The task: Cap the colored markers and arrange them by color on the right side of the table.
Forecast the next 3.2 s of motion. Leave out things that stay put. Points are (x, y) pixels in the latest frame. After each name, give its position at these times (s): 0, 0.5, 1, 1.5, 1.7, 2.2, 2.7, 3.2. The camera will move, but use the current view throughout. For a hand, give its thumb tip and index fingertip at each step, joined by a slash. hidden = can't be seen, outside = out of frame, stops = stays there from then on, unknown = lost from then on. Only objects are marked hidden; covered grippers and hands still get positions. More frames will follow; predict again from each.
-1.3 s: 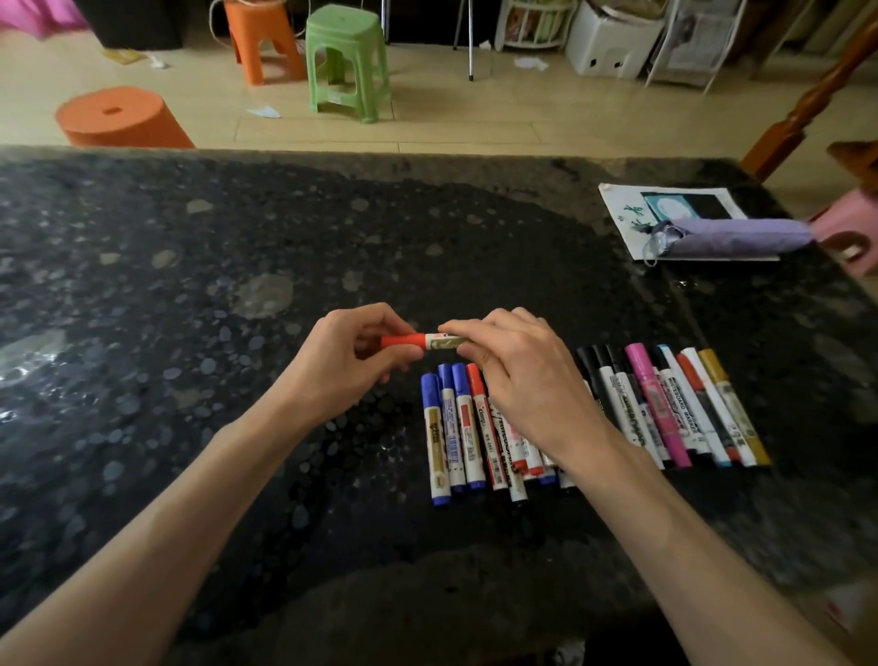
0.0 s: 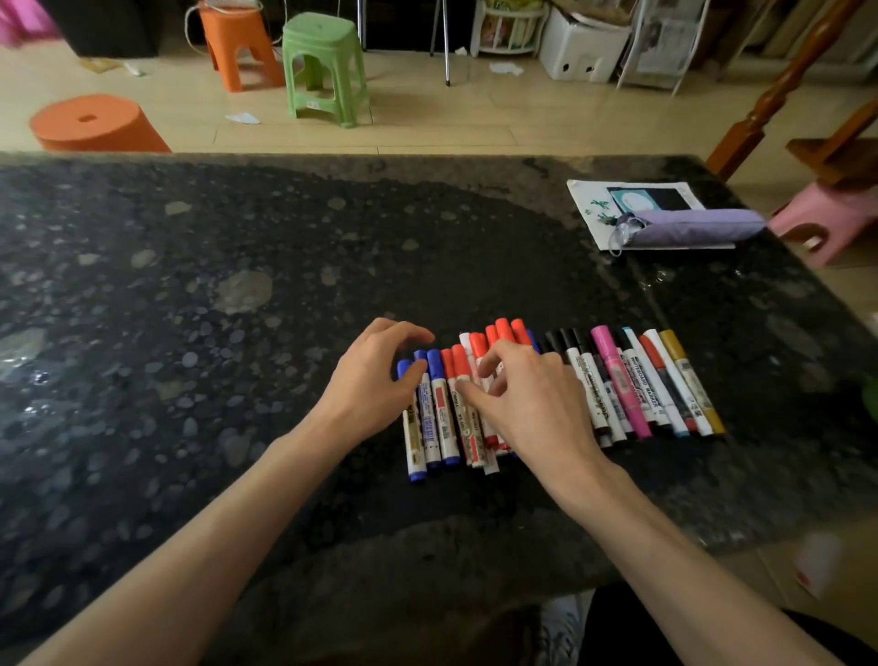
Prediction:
bunch of colored markers: (560, 391) (557, 397) (547, 393) (440, 370) (374, 359) (321, 354) (327, 358) (345, 356)
left hand: (419, 360)/(432, 334) (517, 406)/(473, 333) (576, 423)/(531, 338) (463, 398)/(431, 323) (391, 385)/(360, 310) (333, 369)/(303, 298) (292, 353)/(265, 293) (316, 341)/(298, 285)
right hand: (454, 374)/(478, 362) (591, 347)/(622, 320) (596, 362)/(628, 338) (497, 347)/(512, 333) (428, 331)/(452, 310) (378, 310)/(415, 276) (397, 318)/(446, 295) (402, 329)/(457, 301)

